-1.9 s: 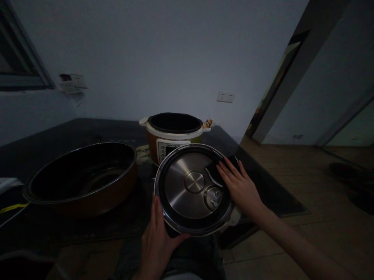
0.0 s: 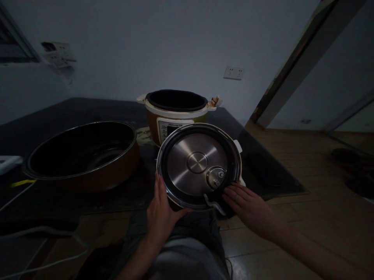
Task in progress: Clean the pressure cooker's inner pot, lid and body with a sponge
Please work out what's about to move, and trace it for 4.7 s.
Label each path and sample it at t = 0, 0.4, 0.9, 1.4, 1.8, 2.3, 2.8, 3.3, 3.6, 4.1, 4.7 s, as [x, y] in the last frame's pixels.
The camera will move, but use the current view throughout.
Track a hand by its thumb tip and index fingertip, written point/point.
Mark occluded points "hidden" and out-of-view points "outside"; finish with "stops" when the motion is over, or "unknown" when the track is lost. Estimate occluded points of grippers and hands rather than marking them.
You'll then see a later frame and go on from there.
black sponge with white edge: [219, 202] [195, 203] [179, 197] [190, 201] [163, 182] [165, 186] [162, 175] [173, 140] [193, 139] [168, 150] [221, 133]
left hand: [186, 204]/[158, 175] [184, 204]/[157, 175] [179, 204]/[157, 176] [184, 204]/[155, 175] [181, 202]/[164, 182] [181, 205]/[163, 179] [183, 204]/[160, 177] [186, 206]/[155, 175] stops
right hand: [232, 201]/[222, 196] [209, 206]/[195, 201] [187, 202]/[180, 202] [202, 202]/[192, 205] [168, 184]/[166, 185] [170, 188]/[168, 188] [168, 176]/[165, 176] [171, 143]/[169, 144] [193, 130]/[190, 129] [169, 152]/[163, 146] [218, 135]/[219, 127]

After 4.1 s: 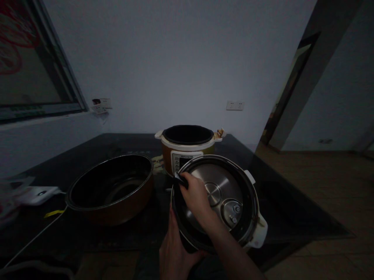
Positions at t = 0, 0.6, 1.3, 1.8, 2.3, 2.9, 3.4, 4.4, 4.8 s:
black sponge with white edge: [181, 180] [229, 164] [184, 168] [218, 161] [232, 168] [207, 160] [242, 181] [241, 180] [237, 210]
left hand: [201, 249]/[168, 207] [199, 247]/[169, 207] [197, 245]/[171, 208] [198, 243]/[173, 207] [200, 245]/[174, 207] [198, 241]/[174, 208] [199, 242]/[174, 206] stops
right hand: [182, 183]/[176, 177] [226, 165]/[227, 158] [187, 176]/[182, 175] [223, 169]/[217, 164] [241, 179]/[232, 171] [211, 166]/[207, 164] [248, 188]/[243, 188] [246, 183]/[243, 184] [248, 211]/[245, 213]

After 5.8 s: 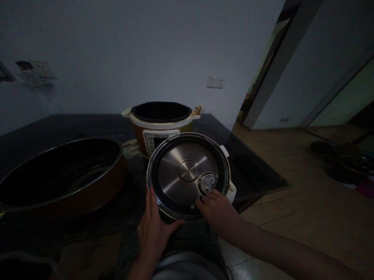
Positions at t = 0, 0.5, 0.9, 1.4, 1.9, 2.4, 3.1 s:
white and steel pressure cooker lid: [188, 177] [189, 177] [188, 178] [190, 182] [210, 174] [225, 164] [222, 175]
black sponge with white edge: [198, 205] [246, 178] [236, 187] [233, 176] [262, 177] [280, 184] [275, 206]
left hand: [180, 213]/[149, 187] [179, 212]/[150, 186] [178, 211]/[150, 187] [169, 208]/[146, 187] [165, 194]/[157, 175] [164, 166]/[168, 157] [168, 165]/[174, 162]
right hand: [201, 208]/[198, 207] [253, 172]/[250, 171] [240, 181]/[238, 178] [226, 177]/[223, 171] [248, 176]/[247, 167] [257, 179]/[265, 170] [251, 199]/[255, 188]

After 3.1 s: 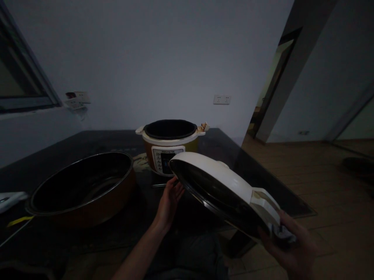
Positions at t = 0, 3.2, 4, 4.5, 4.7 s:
white and steel pressure cooker lid: [225, 194] [170, 221] [176, 206] [172, 200] [175, 201]
black sponge with white edge: [285, 236] [205, 188] [223, 193] [216, 183] [239, 173]
left hand: [172, 181]/[178, 177] [136, 245]/[141, 213] [151, 233]/[145, 189] [148, 216]/[147, 177] [151, 219]/[150, 178]
right hand: [257, 224]/[260, 212] [198, 185]/[194, 184] [216, 186]/[212, 186] [211, 179]/[206, 178] [244, 163]/[240, 164]

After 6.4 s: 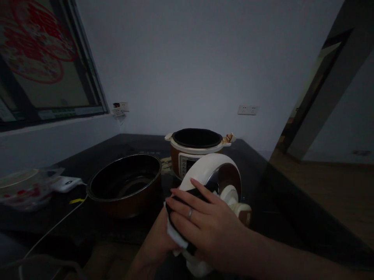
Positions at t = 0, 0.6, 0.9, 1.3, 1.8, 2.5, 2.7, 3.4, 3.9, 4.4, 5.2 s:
white and steel pressure cooker lid: [209, 205] [207, 217] [208, 207] [208, 208] [206, 207] [203, 208] stops
black sponge with white edge: [186, 218] [211, 175] [187, 230] [186, 231] [192, 241] [204, 235] [203, 236] [190, 226] [190, 232] [203, 197] [196, 185]
left hand: [188, 220]/[187, 196] [179, 227]/[190, 189] [160, 197]/[186, 189] [175, 201]/[187, 194] [180, 201]/[185, 184] [180, 199]/[181, 181] [178, 200]/[180, 182] [172, 203]/[175, 191] [174, 199]/[178, 185] [187, 213]/[182, 183] [190, 211]/[180, 181]
right hand: [179, 234]/[167, 218] [210, 183]/[197, 166] [175, 263]/[165, 222] [181, 262]/[165, 252] outside/[168, 275] [199, 273]/[184, 278] [201, 276]/outside [183, 251]/[173, 218] [179, 257]/[171, 225] [186, 217]/[188, 183] [199, 211]/[180, 185]

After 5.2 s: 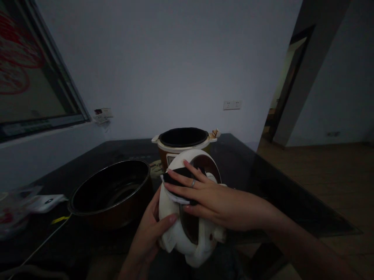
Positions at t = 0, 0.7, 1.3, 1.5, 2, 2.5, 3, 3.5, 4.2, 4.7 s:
black sponge with white edge: [180, 184] [224, 170] [223, 164] [194, 168] [199, 154] [223, 168] [191, 153] [231, 184] [203, 165] [216, 185]
left hand: [177, 210]/[168, 182] [175, 211]/[171, 179] [180, 203]/[167, 175] [179, 196]/[167, 173] [177, 195]/[166, 172] [174, 196]/[163, 174] [178, 196]/[166, 173] [170, 196]/[160, 175] [164, 197]/[157, 179] [162, 200]/[158, 185]
right hand: [185, 209]/[163, 186] [224, 163]/[217, 165] [226, 161]/[216, 156] [196, 188]/[181, 173] [201, 166]/[190, 151] [224, 166]/[216, 161] [191, 158]/[182, 151] [232, 186]/[225, 177] [208, 170]/[195, 161] [219, 198]/[207, 187]

